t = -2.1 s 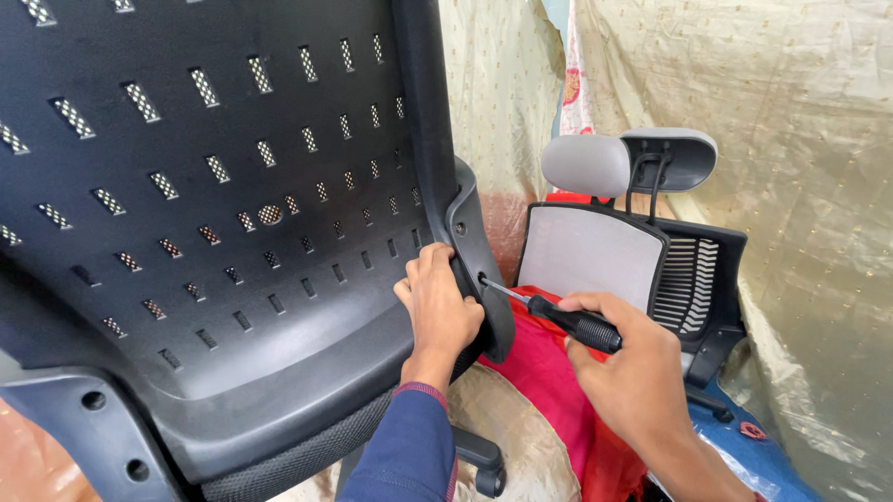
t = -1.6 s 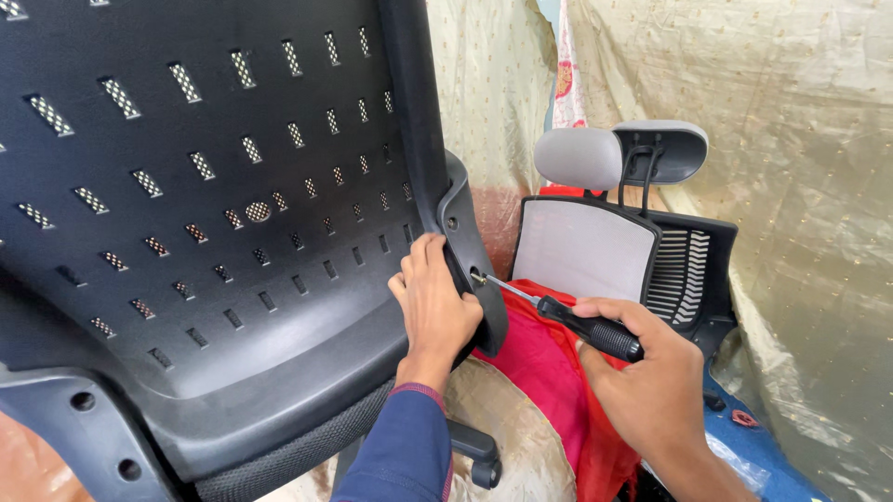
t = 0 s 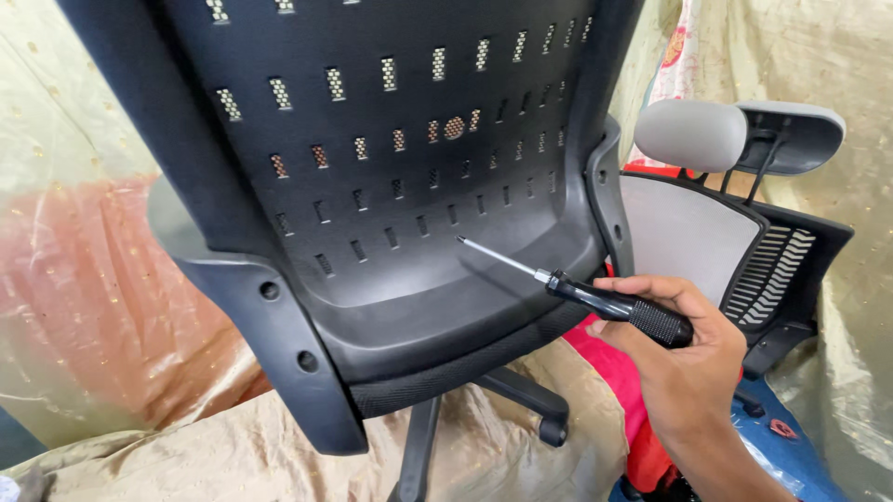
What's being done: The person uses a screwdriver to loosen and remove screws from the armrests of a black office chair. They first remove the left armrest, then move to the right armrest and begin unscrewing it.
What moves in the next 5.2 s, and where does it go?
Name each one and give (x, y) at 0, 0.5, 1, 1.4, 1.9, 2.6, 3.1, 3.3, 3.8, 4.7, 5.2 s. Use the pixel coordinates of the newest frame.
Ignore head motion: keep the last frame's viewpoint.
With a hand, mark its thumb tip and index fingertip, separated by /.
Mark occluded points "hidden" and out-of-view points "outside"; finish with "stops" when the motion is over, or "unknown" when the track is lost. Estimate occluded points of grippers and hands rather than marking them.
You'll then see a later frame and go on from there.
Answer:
black-handled screwdriver: (582, 293) (534, 297) (582, 291) (697, 257) (726, 227) (721, 221) (714, 219) (712, 221) (708, 224) (713, 213) (706, 214)
right hand: (604, 324)/(620, 288) (557, 327)/(573, 292) (617, 302)/(623, 286) (762, 252)/(735, 263) (759, 237)/(746, 228) (747, 234)/(729, 229) (741, 220)/(720, 223) (738, 222)/(717, 224) (735, 227)/(718, 226) (726, 226)/(732, 208) (751, 205)/(744, 219)

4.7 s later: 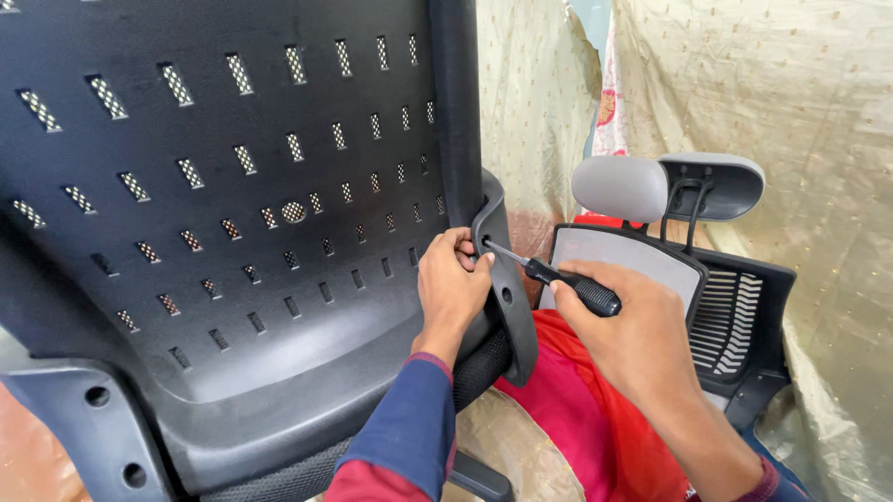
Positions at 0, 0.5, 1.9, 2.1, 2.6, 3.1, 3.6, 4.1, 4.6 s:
left hand: (489, 257)/(473, 235) (57, 198)/(7, 250) (74, 204)/(8, 218) (433, 202)/(425, 183) (494, 234)/(486, 208) (495, 246)/(496, 206) (494, 240)/(486, 208) (477, 226)/(480, 213) (481, 220)/(484, 208)
right hand: (559, 289)/(570, 269) (582, 265)/(591, 277) (581, 261)/(607, 222) (590, 257)/(621, 237) (572, 293)/(583, 279) (568, 303)/(577, 275) (573, 300)/(593, 273) (605, 269)/(619, 253) (566, 308)/(570, 285)

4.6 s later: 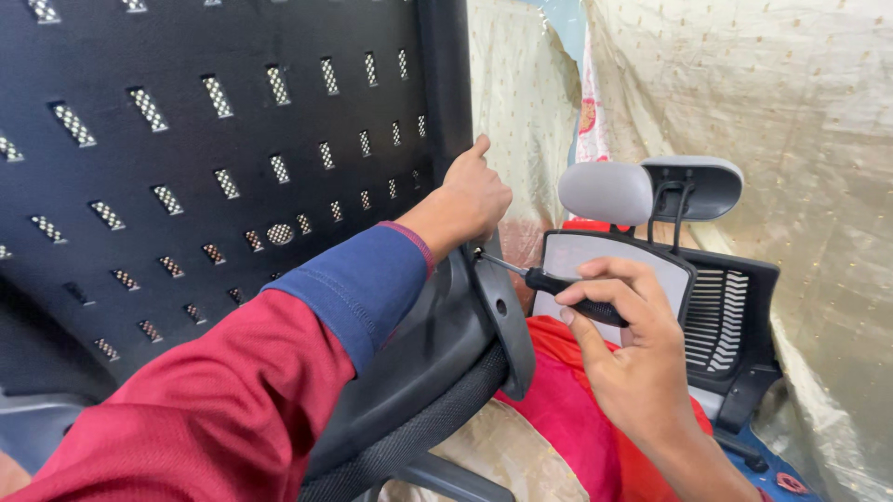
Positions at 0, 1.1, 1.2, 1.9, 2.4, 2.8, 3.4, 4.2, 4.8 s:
black-handled screwdriver: (551, 284) (554, 268) (550, 270) (537, 272) (544, 280) (537, 292) (541, 268) (550, 261) (549, 264)
left hand: (471, 228)/(474, 216) (471, 227)/(472, 216) (474, 221)/(472, 215) (481, 204)/(478, 206) (479, 203)/(476, 207) (480, 204)/(474, 211) (477, 199)/(471, 207) stops
right hand: (564, 316)/(566, 293) (617, 282)/(641, 249) (619, 283)/(634, 257) (604, 310)/(603, 275) (595, 277)/(565, 276) (548, 313)/(545, 291) (559, 279)/(580, 238) (568, 280)/(581, 249) (574, 264)/(590, 242)

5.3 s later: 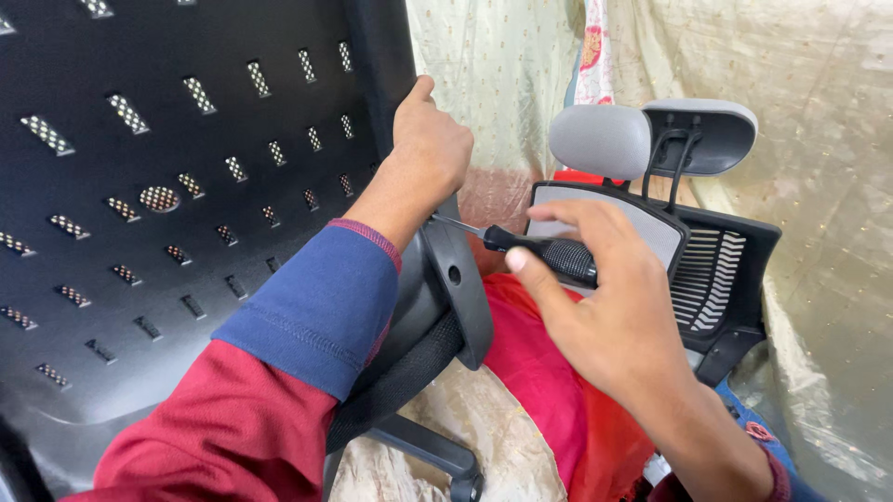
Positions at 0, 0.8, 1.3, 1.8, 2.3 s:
right hand: (525, 253)/(544, 212) (530, 256)/(563, 222) (546, 247)/(579, 212) (553, 239)/(583, 229) (537, 278)/(550, 231)

